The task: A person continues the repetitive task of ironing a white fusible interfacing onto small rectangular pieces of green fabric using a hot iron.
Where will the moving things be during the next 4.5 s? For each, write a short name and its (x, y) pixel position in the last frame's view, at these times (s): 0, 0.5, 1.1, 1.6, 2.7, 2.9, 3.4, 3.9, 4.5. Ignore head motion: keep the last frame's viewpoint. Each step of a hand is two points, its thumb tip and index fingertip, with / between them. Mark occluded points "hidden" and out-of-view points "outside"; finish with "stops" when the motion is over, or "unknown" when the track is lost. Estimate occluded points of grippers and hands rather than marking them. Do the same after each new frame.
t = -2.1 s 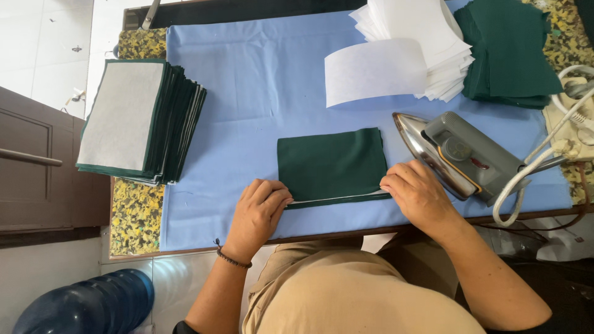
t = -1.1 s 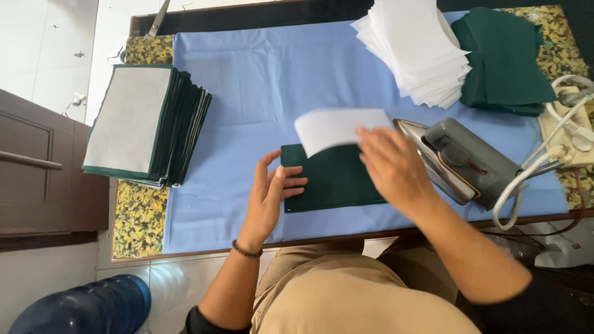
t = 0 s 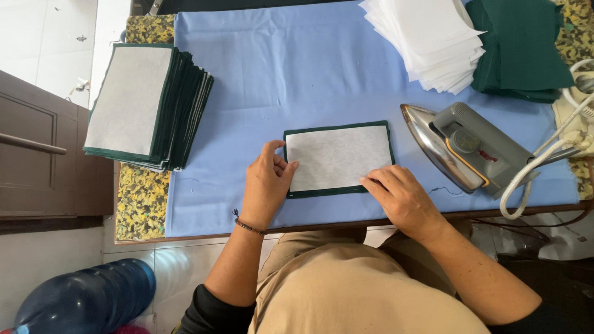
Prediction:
gray electric iron: (470, 148) (470, 148) (467, 148) (380, 137) (409, 137) (415, 140) (342, 152) (342, 151) (336, 168)
left hand: (296, 170)/(284, 152) (295, 170)/(293, 157) (294, 170)/(294, 155) (297, 171)/(294, 157) (297, 169)/(290, 157) (294, 172)/(286, 155) (284, 170)/(267, 143) (239, 120)/(239, 116) (241, 123)/(242, 120)
right hand: (379, 185)/(365, 188) (387, 180)/(371, 178) (444, 124)/(475, 122) (344, 118)/(370, 115) (372, 120)/(404, 117) (379, 120)/(409, 119) (299, 145)/(329, 141) (301, 147)/(330, 143) (299, 180)/(326, 169)

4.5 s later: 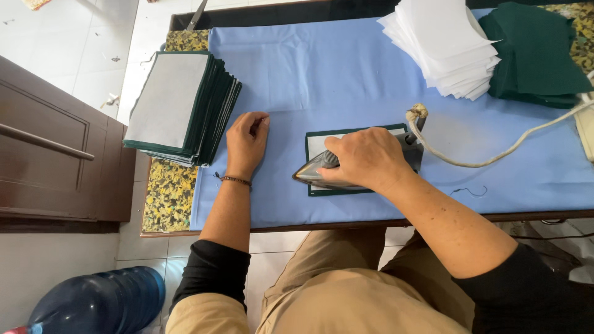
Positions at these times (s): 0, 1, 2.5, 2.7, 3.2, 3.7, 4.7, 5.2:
gray electric iron: (358, 167) (336, 151) (339, 174) (340, 173) (355, 161) (359, 159) (379, 155) (387, 152)
left hand: (267, 126)/(267, 124) (223, 120)/(211, 108) (229, 119)/(216, 108) (232, 119)/(219, 108) (241, 122)/(231, 110) (317, 195)/(317, 192) stops
right hand: (322, 178)/(348, 168) (298, 165)/(322, 151) (302, 181)/(325, 173) (304, 182)/(326, 175) (317, 159)/(342, 154) (320, 153)/(346, 148) (341, 144)/(369, 140) (350, 142)/(379, 137)

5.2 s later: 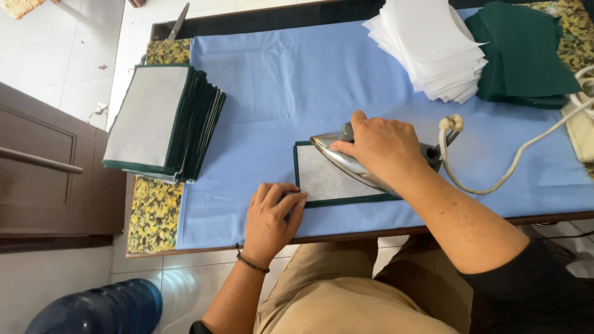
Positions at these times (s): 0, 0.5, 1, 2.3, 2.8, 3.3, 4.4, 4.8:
gray electric iron: (376, 161) (392, 154) (401, 151) (394, 156) (375, 177) (365, 179) (487, 145) (487, 145)
left hand: (303, 203)/(306, 200) (302, 203)/(305, 199) (303, 204)/(305, 201) (229, 203)/(229, 197) (229, 203)/(232, 197) (230, 203)/(233, 198) (299, 205)/(297, 190) (295, 202)/(293, 192)
right hand: (337, 152)/(367, 145) (352, 139)/(382, 138) (361, 132)/(392, 131) (353, 170)/(391, 161) (338, 189)/(367, 183) (323, 183)/(351, 175) (577, 80)/(575, 71) (508, 111)/(511, 92)

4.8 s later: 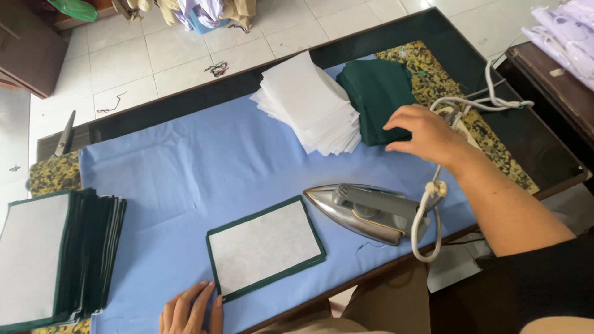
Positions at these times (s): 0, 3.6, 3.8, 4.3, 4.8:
green fabric rectangle: (381, 97) (401, 129) (389, 257) (275, 207) (267, 229)
left hand: (219, 299)/(214, 289) (213, 258)/(203, 252) (332, 298)/(301, 216) (213, 246)/(218, 233) (223, 280)/(228, 272)
right hand: (390, 153)/(386, 136) (421, 110)/(410, 100) (373, 215)/(356, 203) (318, 181)/(313, 174) (322, 243)/(317, 244)

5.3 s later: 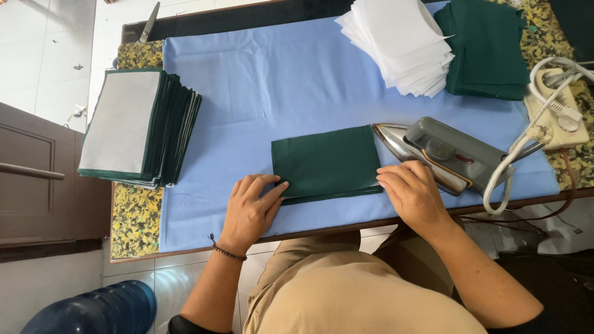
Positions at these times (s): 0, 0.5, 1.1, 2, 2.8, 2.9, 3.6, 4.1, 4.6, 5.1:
gray electric iron: (444, 156) (444, 156) (444, 156) (444, 156) (444, 156) (444, 156) (413, 148) (352, 151) stops
white interfacing sheet: hidden (391, 27) (368, 80) (323, 167) (323, 165) (321, 165) (322, 173) stops
left hand: (283, 200)/(286, 191) (290, 210)/(285, 196) (292, 192)/(274, 163) (288, 182)/(286, 170) (287, 178)/(285, 169) (287, 179)/(285, 169) (291, 184)/(286, 170) (291, 185)/(286, 171) (279, 155)/(270, 149) (275, 148)/(268, 142)
right hand: (382, 184)/(380, 183) (392, 171)/(390, 170) (380, 110)/(376, 124) (365, 167)/(366, 156) (364, 164)/(368, 153) (364, 165)/(365, 156) (378, 119)/(404, 131) (318, 143)/(337, 139) stops

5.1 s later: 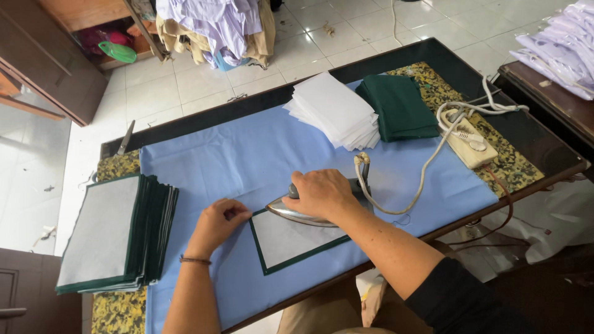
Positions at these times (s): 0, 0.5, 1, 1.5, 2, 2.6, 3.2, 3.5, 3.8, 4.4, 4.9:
gray electric iron: (320, 204) (319, 205) (318, 203) (320, 205) (335, 199) (306, 215) (296, 220) (294, 224) (296, 223) (295, 238) (295, 239)
left hand: (253, 220)/(246, 217) (211, 198)/(209, 193) (214, 200)/(214, 196) (245, 209)/(231, 195) (266, 228)/(243, 203) (194, 196)/(190, 189) (187, 198)/(188, 193) (161, 208)/(172, 201) (175, 203)/(177, 196) stops
right hand: (287, 205)/(307, 200) (282, 209)/(306, 200) (279, 205)/(298, 184) (284, 206)/(309, 196) (295, 199)/(321, 190) (265, 220)/(289, 209) (259, 226)/(281, 217) (258, 229)/(279, 221) (257, 230)/(281, 220) (258, 255)/(280, 243) (254, 261)/(279, 241)

